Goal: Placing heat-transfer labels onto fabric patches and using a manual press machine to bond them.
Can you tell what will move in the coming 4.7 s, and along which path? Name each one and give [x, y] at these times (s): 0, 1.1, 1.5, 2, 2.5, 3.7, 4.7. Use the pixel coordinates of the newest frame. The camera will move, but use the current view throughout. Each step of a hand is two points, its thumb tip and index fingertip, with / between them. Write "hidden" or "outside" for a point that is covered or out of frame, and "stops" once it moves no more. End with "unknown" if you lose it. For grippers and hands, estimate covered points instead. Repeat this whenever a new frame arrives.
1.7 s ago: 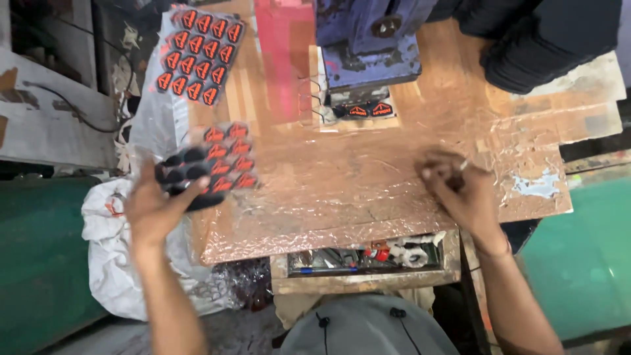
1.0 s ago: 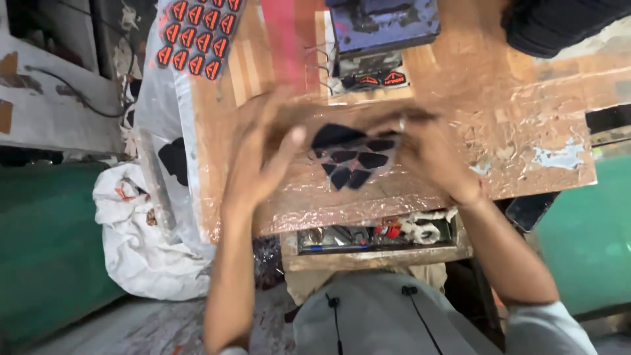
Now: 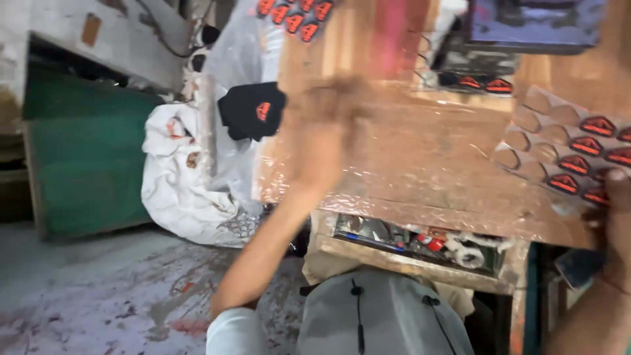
clear sheet of orange logo labels: [570, 150] outside outside outside [626, 174] [465, 85] [472, 83]
clear sheet of orange logo labels: [461, 77] [317, 79] [298, 98] [298, 98] [298, 98] [298, 98] [264, 105]
black fabric patch: [461, 80] [314, 72] [292, 93] [292, 93] [292, 93] [292, 93] [254, 102]
black fabric patch: hidden hidden [484, 103] [481, 72] stops
left hand: [366, 121]/[358, 95] [328, 124]/[332, 103] [393, 136]/[384, 83] [450, 115]/[452, 64] [445, 120]/[447, 71] [426, 117]/[453, 69] [278, 95]/[255, 60]
right hand: [606, 180]/[599, 185] outside [452, 187]/[482, 132] [482, 125]/[501, 79] outside [513, 97]/[521, 73] [539, 174]/[541, 156]

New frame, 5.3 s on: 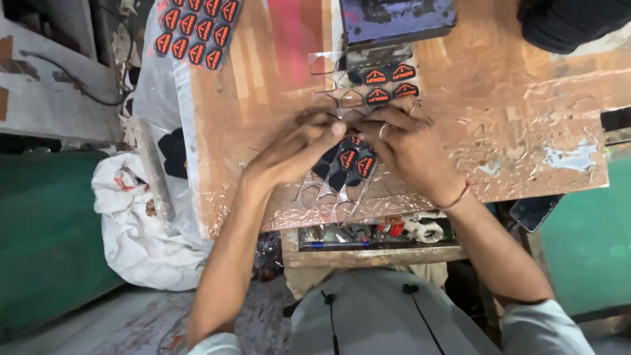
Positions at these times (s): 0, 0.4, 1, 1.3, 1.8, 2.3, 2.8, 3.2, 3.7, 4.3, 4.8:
clear sheet of orange logo labels: [365, 84] [365, 84] [365, 84] [369, 86] [318, 123] [262, 160] [229, 147] stops
clear sheet of orange logo labels: [340, 177] [418, 216] [480, 115] [515, 126] [520, 123] [520, 123] [520, 123] [520, 123] [520, 123] [520, 141] [359, 46]
black fabric patch: [340, 163] [349, 153] [166, 155] stops
black fabric patch: [373, 74] [373, 74] [373, 74] [364, 55] [296, 75] [241, 112] [228, 102] stops
left hand: [342, 128]/[341, 126] [368, 140]/[349, 148] [326, 110]/[299, 66] [378, 61]/outside [310, 113]/[300, 68] [250, 150]/[238, 109] [349, 106]/[329, 53] [365, 114]/[350, 65] [369, 116]/[358, 67] stops
right hand: [369, 143]/[362, 133] [458, 213]/[454, 207] [516, 129]/[524, 117] [571, 130]/[585, 123] [590, 9]/outside unknown

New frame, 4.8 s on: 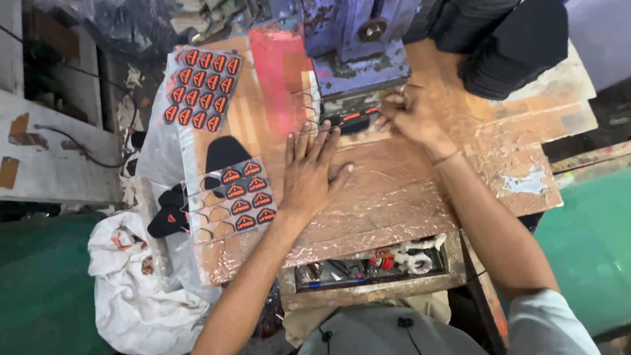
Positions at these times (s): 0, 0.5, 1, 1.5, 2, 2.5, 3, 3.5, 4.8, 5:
clear sheet of orange logo labels: [230, 200] [230, 200] [230, 200] [237, 200] [334, 226] [345, 267] [439, 156] [485, 166] [482, 161] [482, 161]
clear sheet of orange logo labels: [337, 110] [332, 114] [330, 112] [323, 112] [323, 112] [323, 112] [323, 112] [328, 107] [213, 174] [213, 174]
black fabric patch: [228, 163] [228, 163] [228, 163] [229, 162] [317, 188] [332, 188] [172, 210] stops
black fabric patch: [352, 123] [352, 123] [352, 123] [352, 123] [352, 123] [352, 123] [352, 123] [354, 118] [223, 181] [223, 181]
left hand: [351, 168]/[335, 128] [350, 165]/[330, 125] [350, 165]/[330, 124] [252, 166]/[221, 157] [322, 197]/[318, 190] [337, 180]/[334, 167] [167, 201]/[136, 199] [339, 135]/[348, 118] [343, 159]/[332, 124] [343, 160]/[330, 125]
right hand: [382, 107]/[380, 91] [383, 112]/[377, 108] [381, 108]/[379, 106] [418, 154]/[414, 145] [355, 202]/[354, 181] [364, 269]/[361, 263] [485, 147]/[494, 131] [535, 139]/[550, 124] [367, 157]/[368, 117] [362, 159]/[366, 120]

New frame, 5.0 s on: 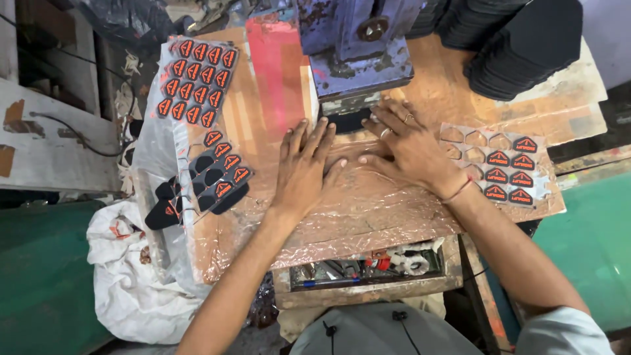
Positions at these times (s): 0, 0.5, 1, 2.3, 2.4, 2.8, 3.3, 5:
clear sheet of orange logo labels: [488, 167] [544, 176] [349, 152] [342, 125] [342, 125] [342, 125] [342, 125] [282, 174]
clear sheet of orange logo labels: [207, 177] [207, 177] [207, 177] [207, 177] [216, 173] [298, 216] [326, 240] [488, 160]
black fabric patch: [219, 183] [219, 183] [219, 183] [219, 183] [227, 182] [298, 227] [331, 203] [164, 207]
black fabric patch: [348, 120] [348, 125] [348, 125] [348, 125] [348, 125] [348, 125] [348, 125] [267, 148]
left hand: [343, 163]/[330, 126] [342, 165]/[329, 128] [341, 169]/[333, 130] [297, 161]/[290, 140] [242, 157]/[221, 142] [291, 213]/[276, 199] [319, 183]/[329, 183] [276, 182]/[258, 141]
right hand: [363, 163]/[368, 122] [560, 193]/[567, 201] [387, 160]/[380, 136] [400, 156]/[396, 140] [414, 174]/[409, 155] [348, 218]/[344, 186] [360, 243]/[360, 236] unknown

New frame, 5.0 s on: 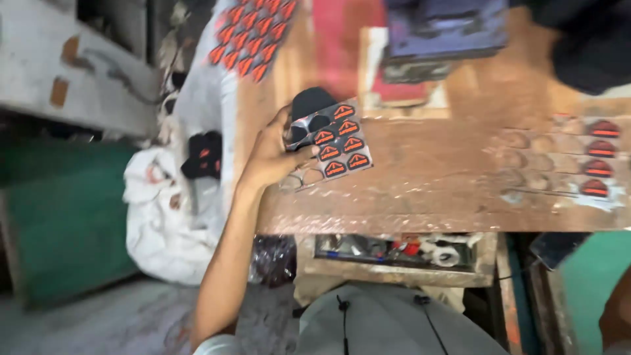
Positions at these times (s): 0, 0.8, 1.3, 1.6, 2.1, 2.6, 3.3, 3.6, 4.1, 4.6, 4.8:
clear sheet of orange logo labels: [323, 146] [257, 160] [257, 160] [257, 160] [257, 160] [257, 160] [257, 160] [237, 175] [367, 194] [444, 234] [477, 161]
clear sheet of orange logo labels: [557, 160] [557, 160] [557, 160] [609, 185] [373, 142] [369, 120] stops
black fabric patch: [313, 116] [249, 135] [249, 135] [249, 135] [249, 135] [249, 135] [249, 135] [224, 154] [358, 158] [356, 156] [327, 148]
left hand: [315, 154]/[303, 109] [388, 144]/[382, 101] [384, 149]/[378, 109] [382, 150]/[376, 110] [379, 150]/[380, 109] [370, 139]/[376, 105] [361, 148]/[364, 113] [236, 162]/[210, 143] [356, 148]/[336, 115] [389, 179]/[383, 165] [349, 186]/[357, 164]

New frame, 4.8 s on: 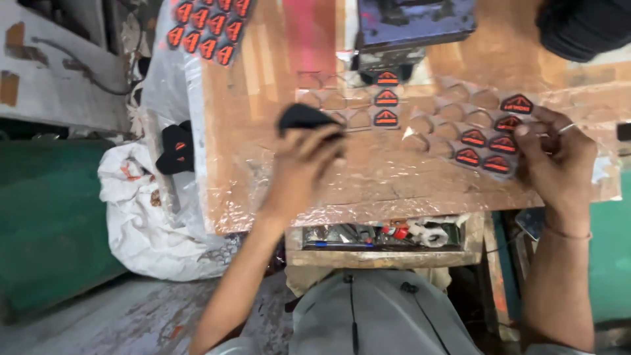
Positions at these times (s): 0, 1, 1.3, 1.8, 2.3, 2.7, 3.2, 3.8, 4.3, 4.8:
clear sheet of orange logo labels: [471, 130] [544, 134] [544, 134] [544, 134] [544, 134] [544, 134] [536, 164] [375, 44] [373, 56] [373, 64]
clear sheet of orange logo labels: [347, 97] [361, 100] [293, 151] [229, 153] stops
black fabric patch: [310, 126] [176, 147] stops
black fabric patch: [385, 75] [373, 61] [311, 97] [240, 101] stops
black fabric patch: hidden outside [556, 9] [393, 72] [396, 68] stops
left hand: [336, 166]/[344, 142] [373, 77]/[368, 41] [298, 134]/[295, 125] [337, 108]/[316, 57] [374, 110]/[367, 63] [374, 118]/[365, 76] [369, 119]/[364, 78] [369, 117]/[365, 73] stops
right hand: [529, 133]/[528, 122] outside [525, 111]/[538, 79] [392, 139]/[406, 84] [402, 110]/[413, 65] [422, 124]/[443, 80] [582, 174]/[587, 158] [428, 78]/[428, 47] [426, 76]/[430, 45] [425, 81]/[430, 52]

